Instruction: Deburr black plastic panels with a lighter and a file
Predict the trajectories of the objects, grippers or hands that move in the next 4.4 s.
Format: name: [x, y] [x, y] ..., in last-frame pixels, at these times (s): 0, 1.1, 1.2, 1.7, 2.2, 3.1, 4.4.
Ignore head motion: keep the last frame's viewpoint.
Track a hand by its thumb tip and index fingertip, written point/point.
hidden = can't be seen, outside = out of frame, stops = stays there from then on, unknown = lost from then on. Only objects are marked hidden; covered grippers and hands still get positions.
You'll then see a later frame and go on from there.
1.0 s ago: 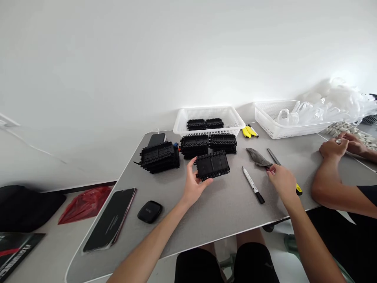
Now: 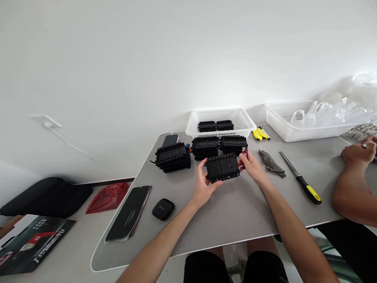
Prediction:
red lighter: [244, 155] [248, 158] [248, 159] [250, 159] [250, 158] [232, 172] [224, 177]
left hand: [223, 180]/[206, 160] [222, 179]/[214, 165] [222, 179]/[214, 165] [222, 180]/[219, 167] [222, 179]/[217, 166] [221, 177]/[214, 166] [223, 179]/[218, 167]
right hand: [238, 154]/[240, 159] [239, 160]/[243, 161] [239, 160]/[243, 161] [241, 159]/[245, 160] [241, 159]/[245, 159] [232, 160]/[229, 176] [222, 169]/[226, 182]

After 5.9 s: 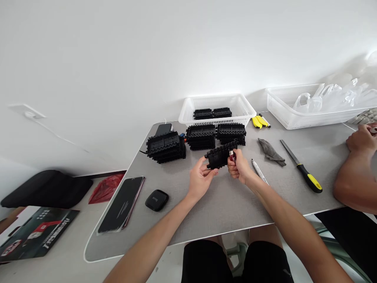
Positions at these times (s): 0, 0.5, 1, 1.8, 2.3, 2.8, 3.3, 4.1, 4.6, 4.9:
black plastic panel: [221, 155] [221, 154] [211, 147] [226, 158] [221, 155] [224, 156] [226, 157] [225, 157] [224, 157] [219, 155]
red lighter: [233, 158] [240, 153] [241, 148] [244, 148] [244, 153] [227, 161] [227, 162] [230, 159] [232, 156] [234, 156]
left hand: [219, 169]/[211, 157] [219, 169]/[210, 158] [214, 165]/[203, 155] [223, 173]/[221, 158] [218, 170]/[216, 157] [222, 172]/[220, 160] [222, 173]/[221, 160] [222, 172]/[220, 160] [221, 172]/[219, 159] [219, 169]/[214, 158]
right hand: [232, 151]/[235, 162] [239, 148]/[241, 158] [231, 146]/[233, 150] [234, 146]/[234, 151] [248, 139]/[241, 156] [228, 148]/[230, 166] [227, 151]/[229, 167] [231, 151]/[232, 164] [235, 147]/[231, 163] [238, 144]/[232, 159]

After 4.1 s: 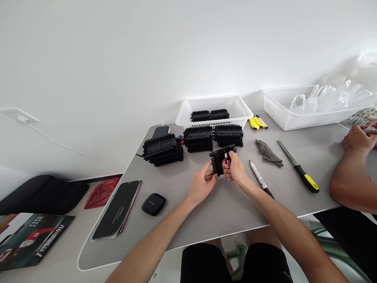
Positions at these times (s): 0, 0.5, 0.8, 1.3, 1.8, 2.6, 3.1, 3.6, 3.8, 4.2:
black plastic panel: [223, 159] [221, 159] [216, 157] [202, 158] [219, 151] [217, 154] [216, 154] [220, 154] stops
red lighter: [227, 160] [230, 158] [231, 158] [229, 157] [244, 149] [242, 149] [223, 162] [217, 165] stops
left hand: [219, 175]/[218, 162] [219, 174]/[217, 161] [217, 171]/[212, 160] [215, 170]/[208, 157] [210, 167]/[204, 155] [212, 168]/[203, 153] [213, 168]/[204, 155] [218, 170]/[209, 158] stops
right hand: [228, 152]/[229, 166] [232, 149]/[229, 165] [235, 145]/[229, 161] [217, 158]/[219, 160] [234, 145]/[233, 149] [231, 149]/[233, 151] [224, 150]/[225, 169] [217, 157]/[220, 171] stops

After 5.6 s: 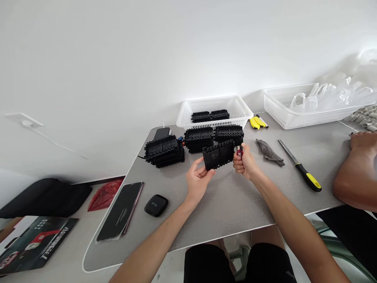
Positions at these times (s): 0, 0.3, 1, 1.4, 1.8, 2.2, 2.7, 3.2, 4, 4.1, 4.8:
black plastic panel: [219, 155] [210, 149] [224, 155] [221, 155] [222, 155] [226, 155] [227, 155] [226, 156] [220, 153] stops
red lighter: [240, 153] [243, 149] [244, 148] [243, 145] [230, 157] [228, 159] [229, 158] [232, 156] [247, 146] [242, 148] [243, 150]
left hand: [215, 170]/[206, 159] [208, 166]/[199, 158] [219, 171]/[221, 163] [219, 171]/[221, 163] [222, 172]/[223, 163] [224, 174]/[226, 164] [225, 174]/[227, 164] [224, 174]/[226, 164] [216, 168]/[215, 160] [214, 167]/[214, 160] [212, 169]/[212, 164]
right hand: [241, 143]/[241, 158] [232, 144]/[235, 150] [235, 145]/[233, 151] [239, 140]/[237, 149] [232, 144]/[232, 164] [229, 150]/[231, 164] [229, 152]/[232, 164] [234, 150]/[233, 162] [237, 142]/[237, 147] [231, 147]/[231, 149] [233, 148]/[233, 149]

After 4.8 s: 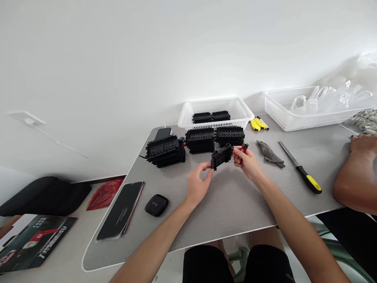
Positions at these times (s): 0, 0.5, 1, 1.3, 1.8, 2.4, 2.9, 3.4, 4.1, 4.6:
black plastic panel: [222, 156] [218, 160] [226, 164] [219, 156] [218, 155] [216, 156] [222, 157] [222, 158] [223, 158] [217, 155]
red lighter: [244, 151] [242, 152] [247, 151] [243, 148] [245, 151] [236, 157] [221, 172] [221, 172] [221, 172] [233, 162]
left hand: [213, 170]/[212, 165] [205, 167]/[206, 164] [212, 166]/[212, 161] [208, 163]/[206, 161] [207, 163]/[207, 161] [205, 163]/[206, 160] [209, 165]/[210, 162] [210, 165]/[210, 162] [210, 166]/[210, 162] [205, 164]/[205, 160]
right hand: [233, 149]/[233, 150] [229, 155]/[229, 153] [233, 151]/[233, 150] [237, 146]/[234, 149] [233, 152]/[233, 151] [239, 147]/[236, 162] [221, 164]/[224, 177] [221, 164]/[223, 176] [221, 165]/[223, 176] [236, 149]/[234, 168]

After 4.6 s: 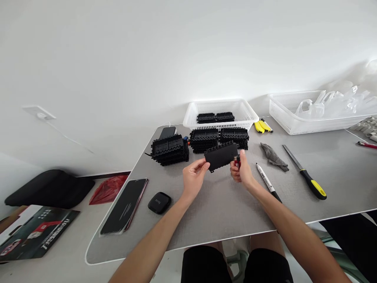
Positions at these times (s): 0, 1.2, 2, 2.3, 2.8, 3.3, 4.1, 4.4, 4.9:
black plastic panel: [221, 156] [222, 156] [217, 153] [217, 153] [217, 154] [218, 152] [221, 163] [223, 164] [223, 159]
red lighter: [237, 163] [237, 163] [279, 148] [291, 144] [283, 155] [283, 159] stops
metal file with yellow and black handle: [303, 171] [303, 171] [303, 171] [303, 171] [303, 171] [304, 171] [241, 150] [243, 153] [248, 152]
left hand: [209, 164]/[209, 160] [210, 164]/[209, 160] [206, 162]/[206, 158] [206, 162]/[206, 160] [207, 163]/[206, 160] [207, 162]/[206, 159] [207, 173]/[212, 173] [207, 173]/[212, 172] [209, 166]/[206, 160]
right hand: [240, 150]/[238, 169] [237, 157]/[238, 168] unknown

